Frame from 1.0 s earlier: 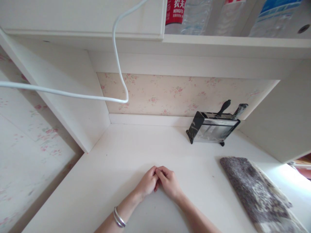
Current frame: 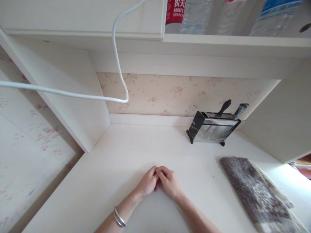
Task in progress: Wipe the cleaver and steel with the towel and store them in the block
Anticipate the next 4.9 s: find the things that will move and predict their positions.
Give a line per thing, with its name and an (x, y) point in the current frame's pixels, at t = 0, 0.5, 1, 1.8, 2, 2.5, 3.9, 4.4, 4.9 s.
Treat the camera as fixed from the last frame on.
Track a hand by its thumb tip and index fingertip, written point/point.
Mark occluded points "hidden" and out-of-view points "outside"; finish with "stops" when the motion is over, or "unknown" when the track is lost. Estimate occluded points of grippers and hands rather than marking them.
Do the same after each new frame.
black and metal knife block: (213, 129) (213, 129) (213, 129) (213, 129) (213, 129) (213, 129) (217, 128) (205, 123) (173, 122)
black-handled honing steel: (220, 114) (220, 114) (220, 114) (220, 114) (220, 114) (220, 114) (223, 113) (212, 108) (177, 106)
metal cleaver: (237, 115) (237, 115) (237, 115) (237, 115) (237, 115) (237, 115) (241, 113) (230, 109) (191, 108)
right hand: (156, 169)/(154, 174) (156, 169)/(154, 175) (156, 170)/(154, 175) (156, 170)/(154, 175) (156, 169)/(154, 175) (156, 169)/(154, 175) (247, 116)/(233, 118) (232, 111)/(223, 114) (191, 110)/(186, 113)

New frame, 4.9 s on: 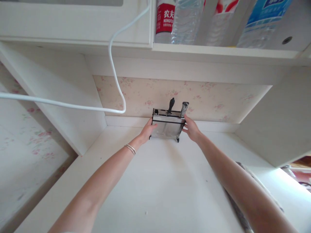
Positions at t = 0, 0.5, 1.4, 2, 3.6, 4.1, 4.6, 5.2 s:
black-handled honing steel: (170, 111) (163, 111) (164, 108) (155, 85) hidden hidden (81, 182) (78, 183)
metal cleaver: (183, 113) (175, 112) (176, 112) (176, 112) (176, 111) (176, 101) (164, 117) (103, 174)
left hand: (159, 125)/(159, 117) (150, 123)/(153, 118) (171, 100)/(168, 100) (157, 74)/(153, 72) unknown
right hand: (184, 115)/(180, 117) (177, 116)/(174, 116) (166, 168)/(164, 173) (166, 168)/(163, 173) (170, 113)/(175, 111) (179, 90)/(181, 90) (166, 124)/(167, 115) (102, 196)/(91, 201)

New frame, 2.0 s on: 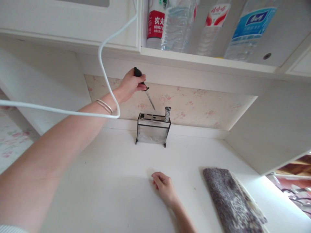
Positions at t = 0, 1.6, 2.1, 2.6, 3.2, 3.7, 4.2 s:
black-handled honing steel: (145, 89) hidden hidden (58, 191) (54, 191) (58, 189) (56, 192)
metal cleaver: (167, 116) (167, 115) (167, 106) (151, 122) (79, 183) (81, 182) (83, 183)
right hand: (153, 175)/(151, 180) (161, 118)/(167, 116) (170, 96)/(173, 96) (152, 130)/(154, 120) (79, 207)/(65, 214) (69, 218)/(73, 217) (73, 220)/(73, 213)

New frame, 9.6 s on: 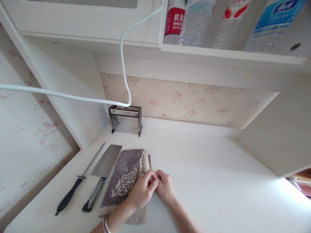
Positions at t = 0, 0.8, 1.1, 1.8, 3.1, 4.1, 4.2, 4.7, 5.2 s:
left hand: (157, 179)/(157, 183) (157, 178)/(156, 183) (156, 176)/(156, 182) (157, 179)/(157, 184) (157, 178)/(157, 184) (157, 178)/(156, 185) (157, 178)/(157, 184) (158, 179)/(157, 186) (115, 129)/(116, 128)
right hand: (155, 179)/(155, 183) (155, 179)/(154, 182) (155, 178)/(154, 183) (155, 180)/(153, 183) (155, 180)/(153, 183) (155, 180)/(153, 184) (155, 180)/(153, 183) (155, 180)/(153, 184) (149, 149)/(148, 144)

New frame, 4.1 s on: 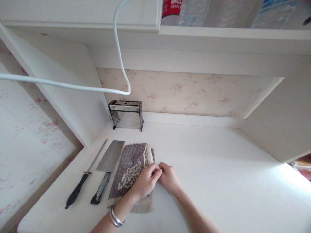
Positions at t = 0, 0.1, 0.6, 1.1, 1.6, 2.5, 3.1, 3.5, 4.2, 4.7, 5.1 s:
black and metal knife block: (127, 115) (127, 115) (127, 115) (127, 115) (125, 115) (153, 112) (167, 117) stops
metal cleaver: (110, 161) (110, 161) (110, 161) (110, 161) (110, 161) (110, 161) (110, 161) (110, 161) (110, 161) (104, 166) (106, 166)
gray-brown patterned towel: (133, 175) (133, 175) (133, 175) (133, 175) (133, 175) (133, 175) (133, 175) (133, 175) (133, 175) (128, 181) (168, 155)
left hand: (161, 169)/(161, 175) (161, 169)/(161, 175) (162, 170)/(161, 176) (116, 124)/(117, 123) (103, 103)/(110, 105) (137, 102)/(141, 102) (154, 108)/(156, 106) (151, 108)/(153, 107) (106, 177)/(106, 177) (109, 181)/(105, 184) (110, 178)/(106, 184)
right hand: (160, 171)/(158, 175) (159, 171)/(158, 175) (159, 171)/(158, 175) (151, 142)/(150, 138) (133, 114)/(141, 106) (166, 115)/(165, 106) unknown

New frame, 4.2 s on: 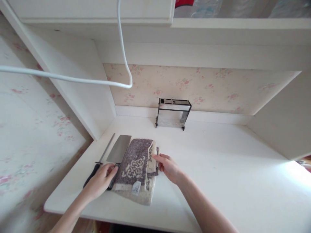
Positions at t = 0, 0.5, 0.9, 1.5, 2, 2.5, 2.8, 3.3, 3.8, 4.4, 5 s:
metal cleaver: (118, 153) (115, 157) (118, 158) (174, 142) (179, 142) (180, 144) (182, 154) (174, 139) (179, 138) (182, 153) (176, 143)
gray-brown patterned towel: (138, 169) (137, 171) (174, 150) (184, 148) (180, 155) (181, 156) (200, 151) (221, 151) (177, 154) (192, 152) (186, 154)
left hand: (116, 168)/(116, 168) (119, 171)/(115, 174) (120, 168)/(116, 173) (168, 165)/(165, 169) (175, 172)/(174, 172) (174, 176)/(176, 173) (172, 178)/(172, 179) (163, 169)/(161, 166) (163, 162)/(167, 177) (167, 164)/(170, 176) (157, 159)/(163, 167)
right hand: (154, 156)/(153, 158) (145, 168)/(143, 154) (178, 154)/(179, 147) (178, 159)/(177, 154) (182, 160)/(178, 157) (179, 152)/(178, 149) (196, 148)/(195, 147) (224, 149)/(217, 144) (177, 159)/(171, 160) (189, 149)/(188, 147) (186, 155)/(181, 152)

